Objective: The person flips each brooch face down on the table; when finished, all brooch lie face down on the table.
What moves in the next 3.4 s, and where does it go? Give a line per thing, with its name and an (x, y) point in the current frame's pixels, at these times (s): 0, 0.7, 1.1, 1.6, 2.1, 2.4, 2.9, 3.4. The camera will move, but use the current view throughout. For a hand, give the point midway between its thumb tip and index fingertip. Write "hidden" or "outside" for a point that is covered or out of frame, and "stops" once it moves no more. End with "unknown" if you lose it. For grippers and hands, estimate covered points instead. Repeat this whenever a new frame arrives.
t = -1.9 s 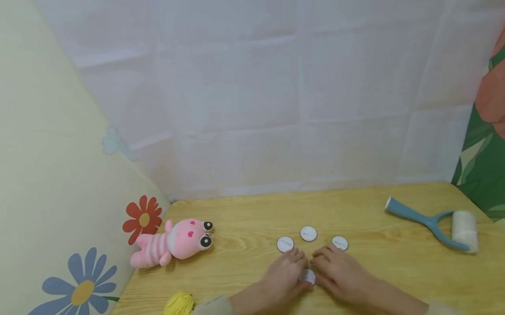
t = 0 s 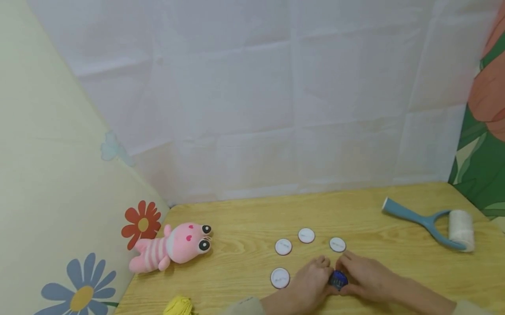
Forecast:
round brooch with dark blue front and white back: (338, 280) (337, 263) (331, 252) (329, 244) (331, 246) (332, 251) (333, 261) (333, 270)
left hand: (319, 282) (315, 261) (311, 249) (310, 244) (309, 244) (315, 250) (315, 259) (314, 271)
right hand: (319, 278) (317, 259) (315, 249) (312, 241) (313, 243) (315, 246) (312, 256) (314, 270)

